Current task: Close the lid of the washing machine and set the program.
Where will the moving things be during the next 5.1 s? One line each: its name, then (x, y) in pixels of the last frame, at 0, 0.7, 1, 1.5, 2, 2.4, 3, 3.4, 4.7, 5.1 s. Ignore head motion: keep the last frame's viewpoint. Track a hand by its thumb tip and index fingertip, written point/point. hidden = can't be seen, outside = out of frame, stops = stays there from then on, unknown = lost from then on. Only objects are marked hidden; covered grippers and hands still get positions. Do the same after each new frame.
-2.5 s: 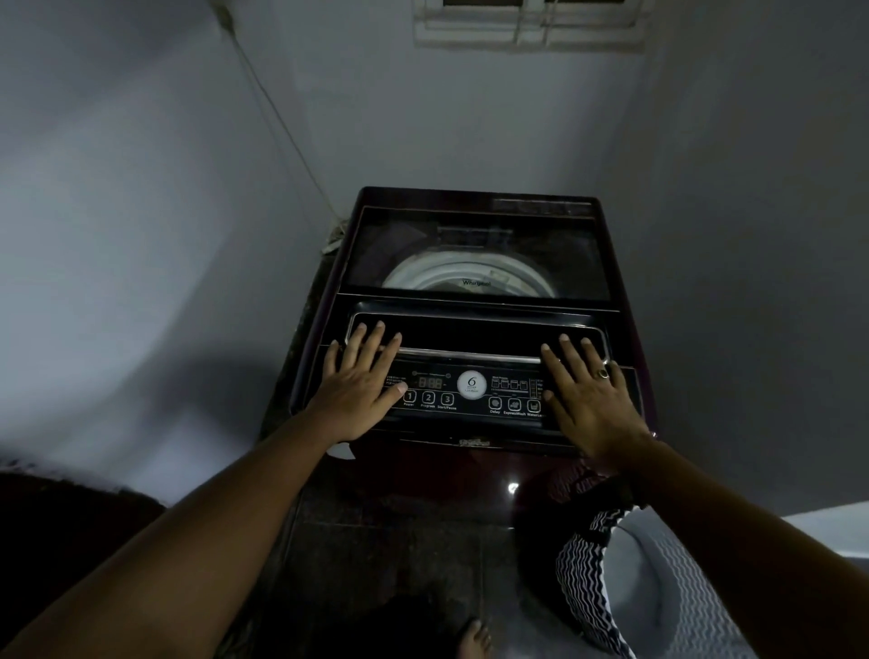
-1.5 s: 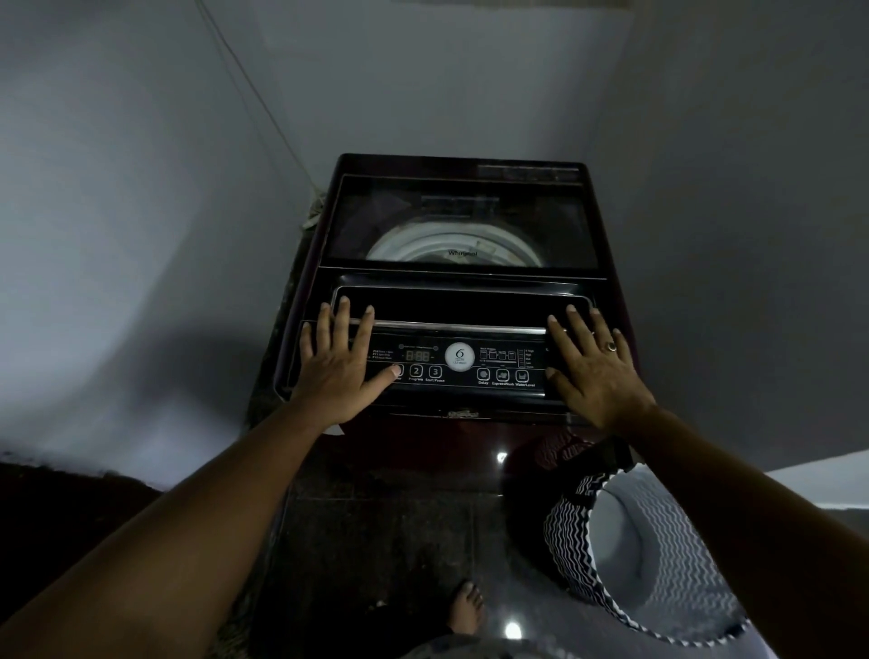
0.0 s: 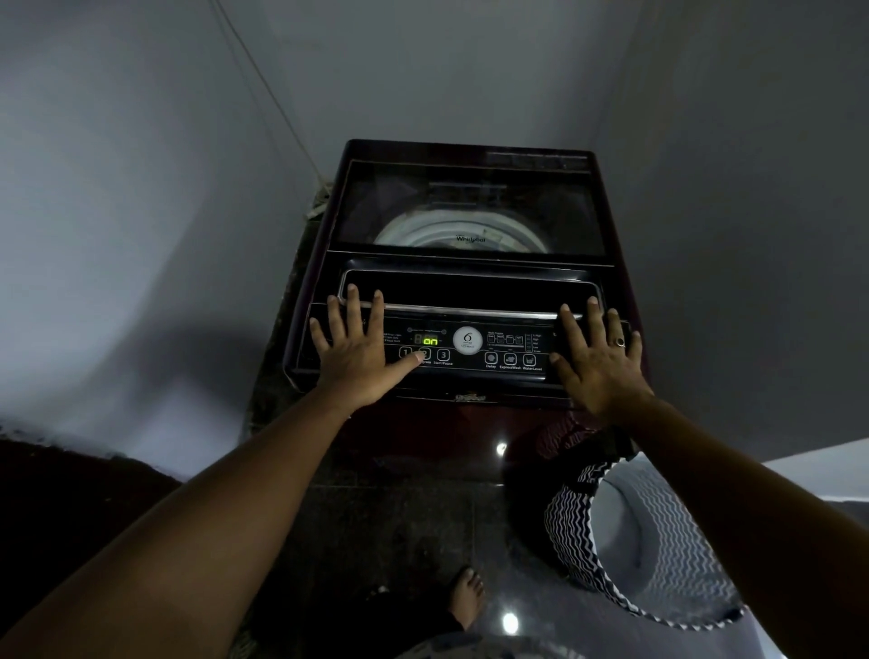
left hand: (423, 355)/(375, 293) (426, 354)/(375, 293) (427, 353)/(375, 292) (427, 353)/(377, 293) (427, 352)/(377, 292) (426, 353)/(376, 293) (427, 352)/(376, 292) (428, 352)/(376, 292) (443, 356)/(378, 297) (447, 352)/(377, 296)

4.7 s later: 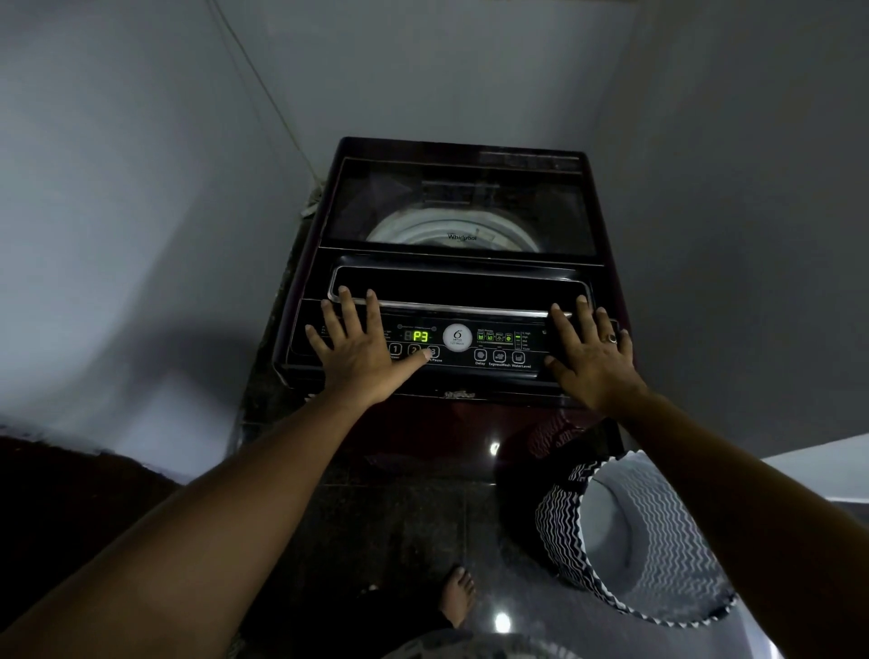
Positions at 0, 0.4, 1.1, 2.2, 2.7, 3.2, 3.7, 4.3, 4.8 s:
left hand: (432, 352)/(368, 293) (436, 349)/(368, 292) (437, 348)/(369, 292) (408, 383)/(369, 305) (400, 404)/(366, 315) (397, 419)/(364, 322) stops
right hand: (545, 359)/(559, 305) (544, 358)/(559, 305) (544, 358)/(559, 305) (545, 358)/(560, 305) (546, 377)/(562, 328) (538, 396)/(560, 332) (535, 404)/(560, 333) stops

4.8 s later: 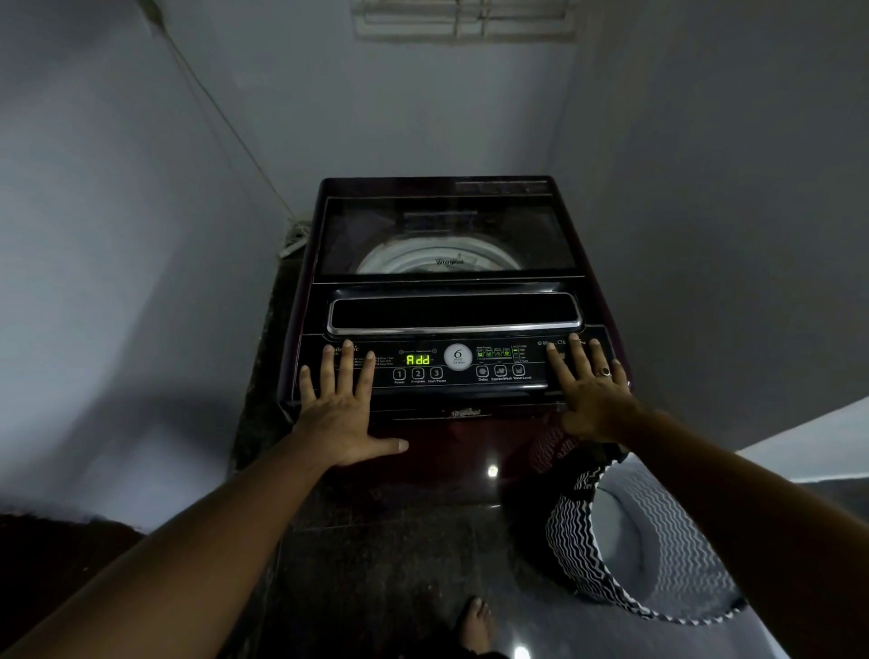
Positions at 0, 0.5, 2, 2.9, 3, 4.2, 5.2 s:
right hand: (542, 418)/(554, 341) (549, 425)/(555, 342) (560, 431)/(557, 346) (559, 432)/(557, 346) (561, 433)/(557, 345) (554, 433)/(556, 346) (552, 434)/(556, 345)

